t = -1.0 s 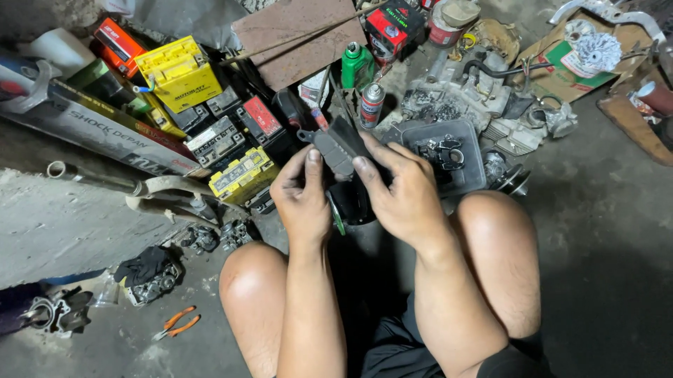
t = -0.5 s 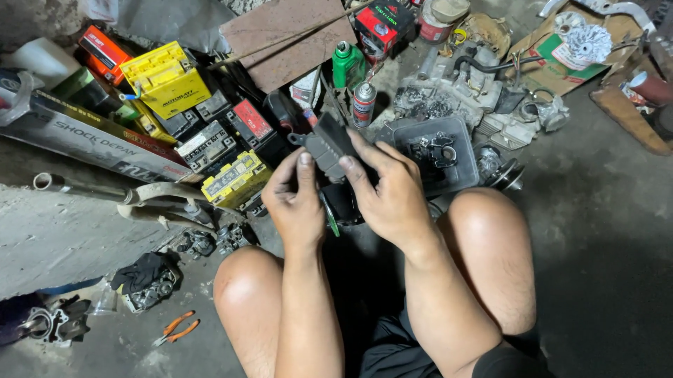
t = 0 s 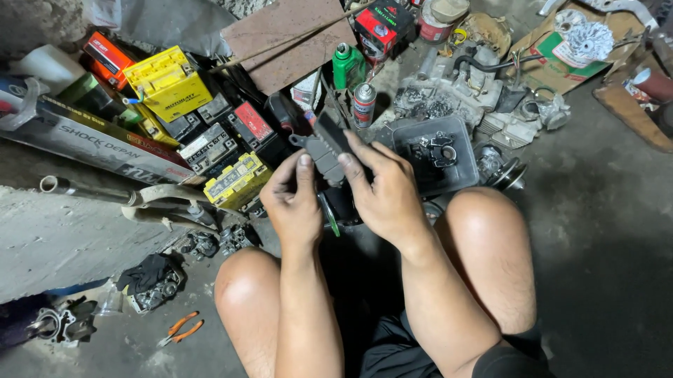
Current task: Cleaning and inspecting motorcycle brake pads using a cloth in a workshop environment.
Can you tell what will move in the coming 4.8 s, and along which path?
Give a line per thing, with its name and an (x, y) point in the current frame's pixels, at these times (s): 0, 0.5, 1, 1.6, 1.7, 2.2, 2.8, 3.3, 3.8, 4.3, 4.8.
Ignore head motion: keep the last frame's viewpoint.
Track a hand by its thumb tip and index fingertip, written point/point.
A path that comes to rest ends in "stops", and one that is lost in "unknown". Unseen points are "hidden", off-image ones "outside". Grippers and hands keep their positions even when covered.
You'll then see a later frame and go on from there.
gray brake pad: (324, 159) (302, 154) (335, 161) (345, 175) (339, 178) (317, 168) (319, 167) (324, 167) (301, 159) (313, 162) (304, 158)
folded dark abrasive cloth: (335, 138) (342, 151) (379, 131) (375, 139) (368, 145) (340, 146) (342, 146) (349, 144) (335, 154) (336, 148) (329, 146)
left hand: (308, 157)/(309, 151) (286, 156)/(289, 148) (291, 172)/(302, 136) (343, 188)/(342, 173) (346, 188)/(340, 171) (324, 165)/(320, 163) (327, 163)/(324, 160) (332, 167)/(326, 163) (306, 155)/(299, 149) (316, 162)/(309, 155) (309, 150)/(301, 148)
right hand: (343, 157)/(341, 134) (329, 184)/(338, 172) (364, 147)/(367, 159) (362, 151)/(366, 160) (354, 159)/(359, 167) (342, 161)/(338, 133) (341, 160)/(343, 131) (352, 159)/(354, 129) (335, 170)/(338, 146) (337, 166)/(337, 146) (325, 163)/(336, 141)

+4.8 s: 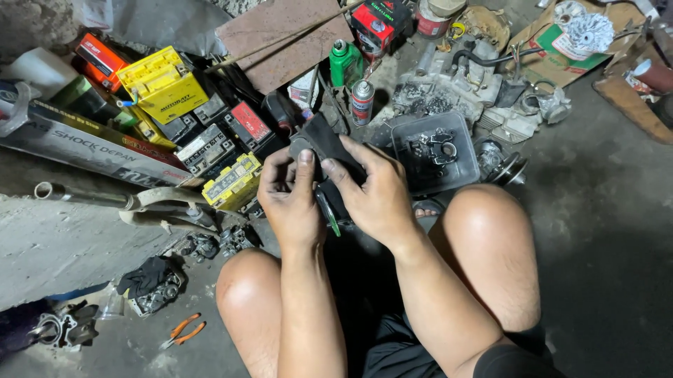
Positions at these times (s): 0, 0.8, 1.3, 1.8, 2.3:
right hand: (325, 162)/(335, 139) (332, 174)/(338, 146) (334, 168)/(343, 141) (325, 173)/(334, 145) (327, 167)/(336, 140)

